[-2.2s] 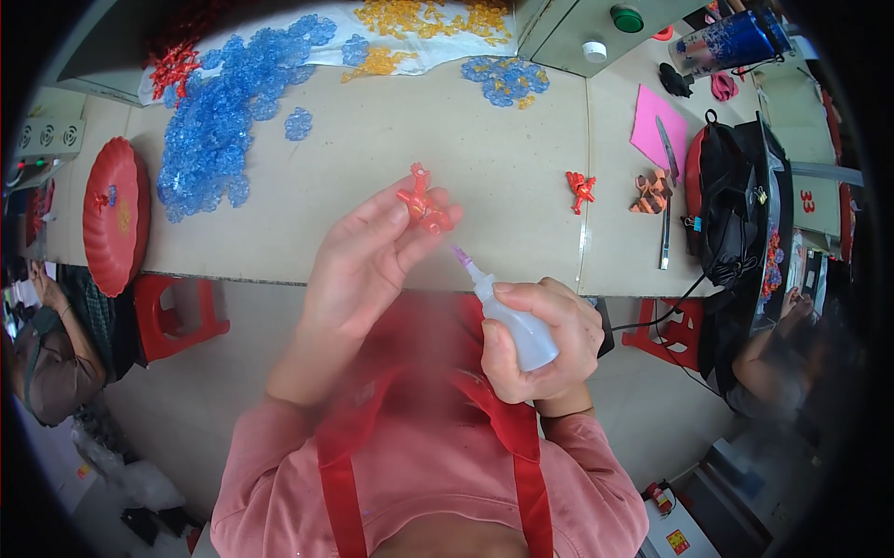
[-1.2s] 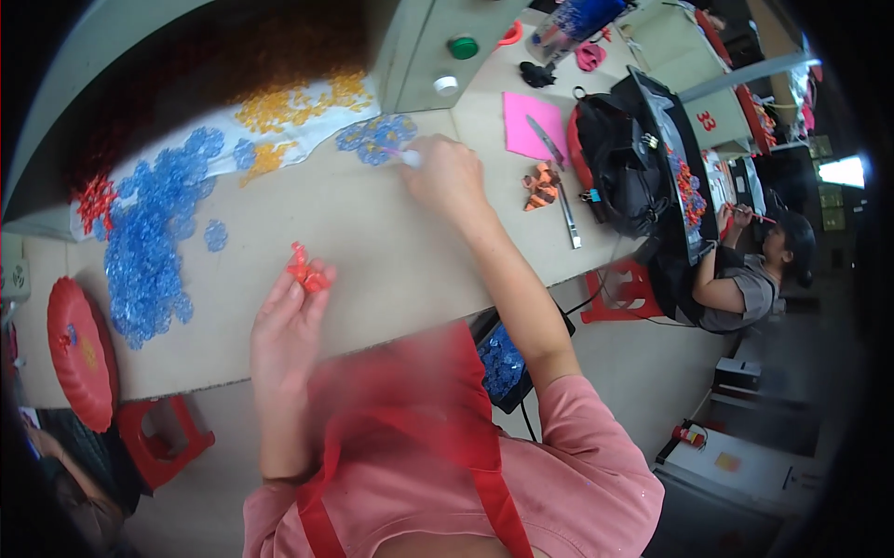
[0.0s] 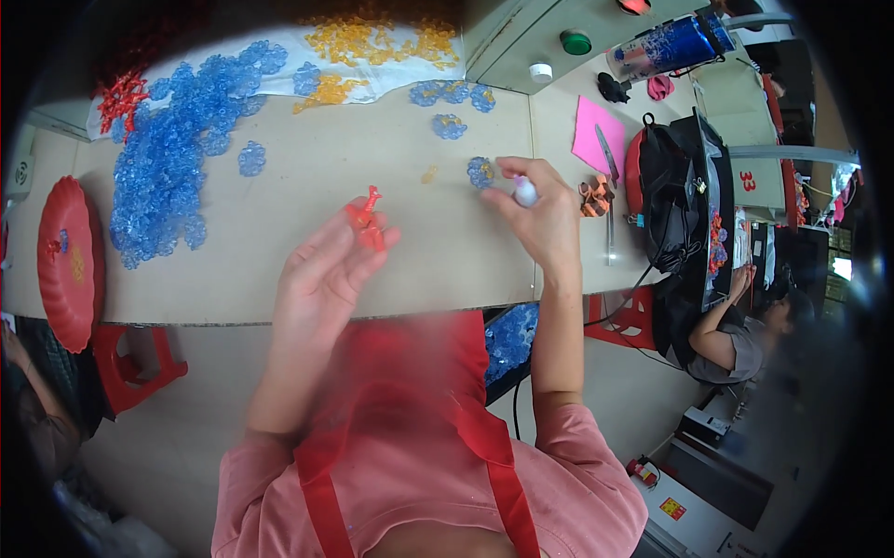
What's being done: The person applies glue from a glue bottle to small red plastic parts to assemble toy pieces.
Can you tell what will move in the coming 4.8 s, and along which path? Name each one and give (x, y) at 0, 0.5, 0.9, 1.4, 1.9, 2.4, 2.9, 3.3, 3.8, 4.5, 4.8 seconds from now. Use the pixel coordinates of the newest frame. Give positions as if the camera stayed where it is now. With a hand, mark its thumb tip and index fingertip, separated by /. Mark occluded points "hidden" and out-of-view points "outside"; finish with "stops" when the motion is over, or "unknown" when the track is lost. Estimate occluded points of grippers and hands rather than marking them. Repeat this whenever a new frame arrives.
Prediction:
glue bottle with purple nozzle: (525, 193) (530, 258) (496, 305) (493, 316) (491, 315) (479, 322) (477, 320) (483, 325) (469, 326) (462, 315) (463, 315)
red plastic toy figure: (367, 223) (387, 226) (405, 249) (409, 254) (407, 253) (396, 254) (395, 253) (399, 254) (394, 261) (401, 254) (397, 254)
blue toy base with yellow piece: (481, 172) (462, 252) (434, 291) (428, 288) (434, 286) (425, 287) (424, 289) (424, 291) (417, 297) stops
left hand: (334, 228)/(359, 202) (366, 239)/(379, 212) (390, 269)/(393, 226) (393, 273)/(399, 230) (392, 276)/(398, 233) (393, 270)/(390, 246) (392, 265)/(386, 255) (397, 268)/(389, 259) (387, 278)/(381, 267) (385, 267)/(393, 264) (382, 269)/(389, 262)
right hand: (496, 188)/(499, 170) (481, 248)/(479, 229) (442, 298)/(453, 285) (438, 295)/(448, 283) (437, 293)/(453, 277) (433, 289)/(444, 278) (428, 289)/(442, 281) (436, 291)/(447, 279) (423, 300)/(437, 287) (424, 294)/(430, 279) (423, 294)/(430, 279)

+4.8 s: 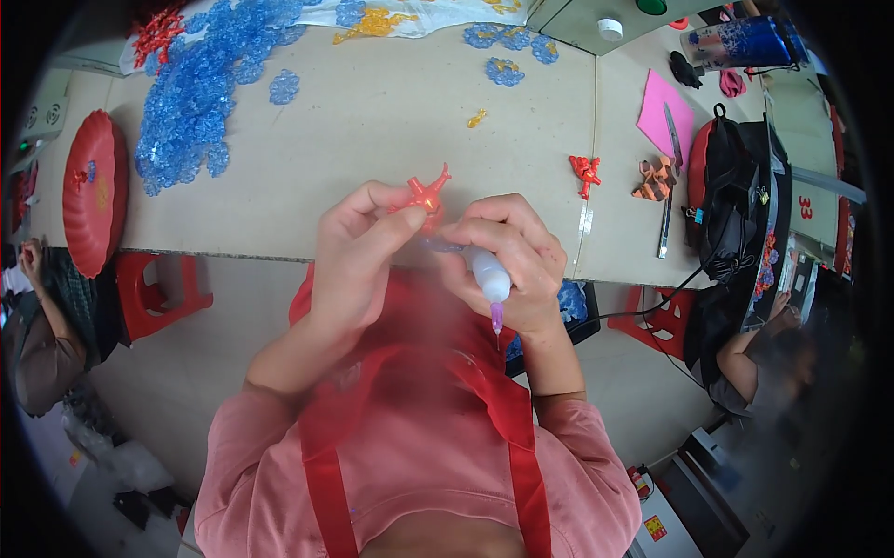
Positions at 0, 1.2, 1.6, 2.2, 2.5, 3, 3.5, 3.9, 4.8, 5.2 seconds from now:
glue bottle with purple nozzle: (490, 276) (494, 285) (497, 279) (499, 283) (487, 288) (459, 276) (464, 273) (486, 243) (511, 257) (508, 255)
red plastic toy figure: (426, 197) (426, 208) (424, 201) (421, 200) (418, 195) (400, 184) (401, 179) (414, 163) (439, 168) (438, 168)
blue toy base with yellow piece: (443, 244) (440, 252) (442, 250) (438, 248) (430, 245) (413, 232) (413, 229) (437, 207) (466, 211) (464, 209)
left hand: (407, 211)/(416, 204) (412, 227)/(419, 210) (408, 223)/(419, 208) (398, 215)/(417, 206) (395, 217)/(413, 195) (386, 218)/(399, 173) (383, 208)/(388, 165) (401, 188)/(405, 158) (427, 197)/(433, 168) (426, 196)/(433, 166)
right hand: (451, 246)/(458, 229) (453, 252)/(466, 239) (445, 251)/(471, 232) (444, 251)/(472, 233) (447, 255)/(463, 237) (433, 240)/(443, 224) (423, 234)/(446, 209) (436, 215)/(474, 176) (459, 215)/(499, 180) (455, 213)/(495, 179)

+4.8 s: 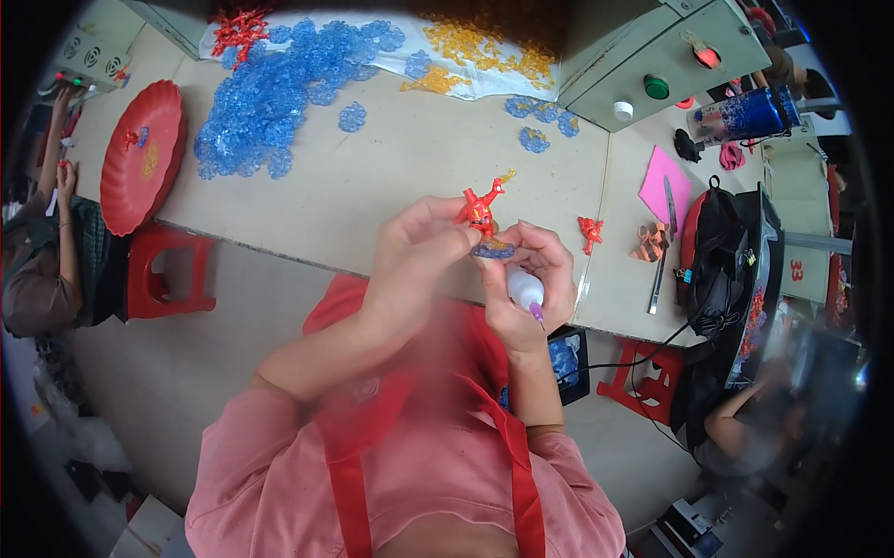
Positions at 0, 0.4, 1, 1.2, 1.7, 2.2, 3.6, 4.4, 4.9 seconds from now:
glue bottle with purple nozzle: (525, 289) (522, 287) (532, 278) (497, 254) (489, 253) (495, 260) (499, 278) (497, 279) (570, 271)
red plastic toy figure: (479, 209) (478, 209) (487, 207) (452, 192) (131, 125) (143, 118) stops
blue toy base with yellow piece: (492, 250) (490, 248) (506, 241) (470, 223) (147, 128) (155, 120) stops
red plastic toy figure: hidden hidden hidden hidden hidden hidden hidden (249, 32) (469, 190)
left hand: (466, 231)/(472, 209) (465, 229)/(472, 208) (473, 225)/(482, 208) (444, 206)/(456, 194) (137, 127)/(130, 126) (198, 67)/(202, 49) unknown
right hand: (486, 251)/(524, 225) (483, 250)/(520, 224) (490, 248)/(522, 219) (457, 233)/(486, 196) (451, 236)/(474, 201) (460, 244)/(477, 216) (464, 262)/(477, 240) (464, 265)/(480, 237) (545, 285)/(573, 254)

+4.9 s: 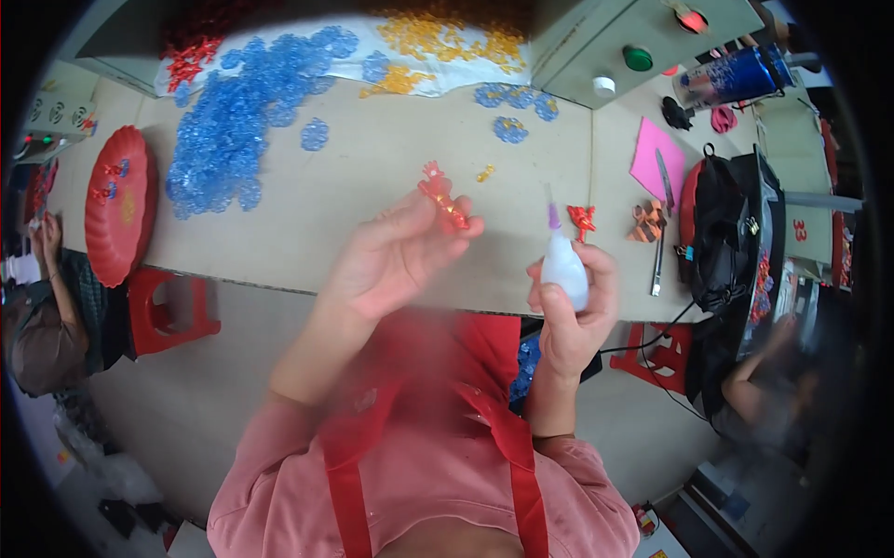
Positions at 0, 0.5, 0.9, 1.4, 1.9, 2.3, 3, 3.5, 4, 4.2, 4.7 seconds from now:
glue bottle with purple nozzle: (563, 271) (526, 346) (521, 338) (524, 336) (528, 334) (525, 330) (530, 131) (577, 254) (557, 282) (558, 287) (551, 308)
red plastic toy figure: (444, 199) (456, 210) (454, 212) (454, 212) (449, 211) (449, 212) (393, 191) (438, 205) (469, 237) (476, 243) (474, 249)
blue toy base with yellow piece: (510, 130) (510, 130) (510, 130) (510, 130) (510, 130) (510, 130) (510, 127) (511, 239) (512, 289) (510, 291) (498, 293)
left hand: (409, 200)/(442, 181) (433, 212)/(454, 195) (430, 215)/(449, 196) (433, 216)/(451, 195) (423, 210)/(452, 206) (422, 212)/(450, 208) (371, 192)/(395, 180) (417, 212)/(439, 192) (454, 254)/(465, 216) (459, 259)/(472, 222) (452, 258)/(466, 225)
right hand: (537, 289)/(565, 251) (495, 337)/(523, 305) (491, 327)/(519, 295) unknown

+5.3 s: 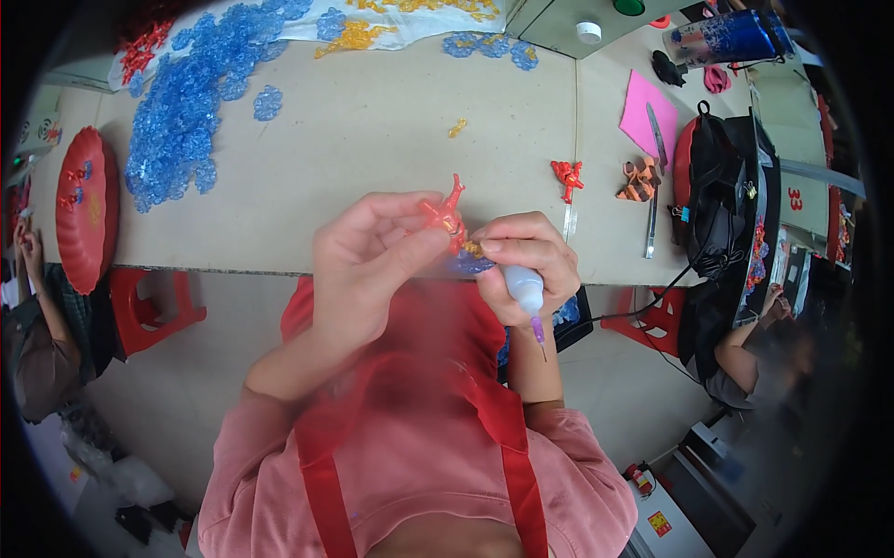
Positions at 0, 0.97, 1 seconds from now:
glue bottle with purple nozzle: (524, 287) (505, 307) (504, 306)
blue toy base with yellow piece: (469, 259) (451, 264) (451, 263)
left hand: (427, 233)/(434, 197) (423, 243)/(424, 217) (420, 239)/(422, 215)
right hand: (476, 257)/(487, 245) (462, 259)/(468, 254) (462, 256)/(467, 251)

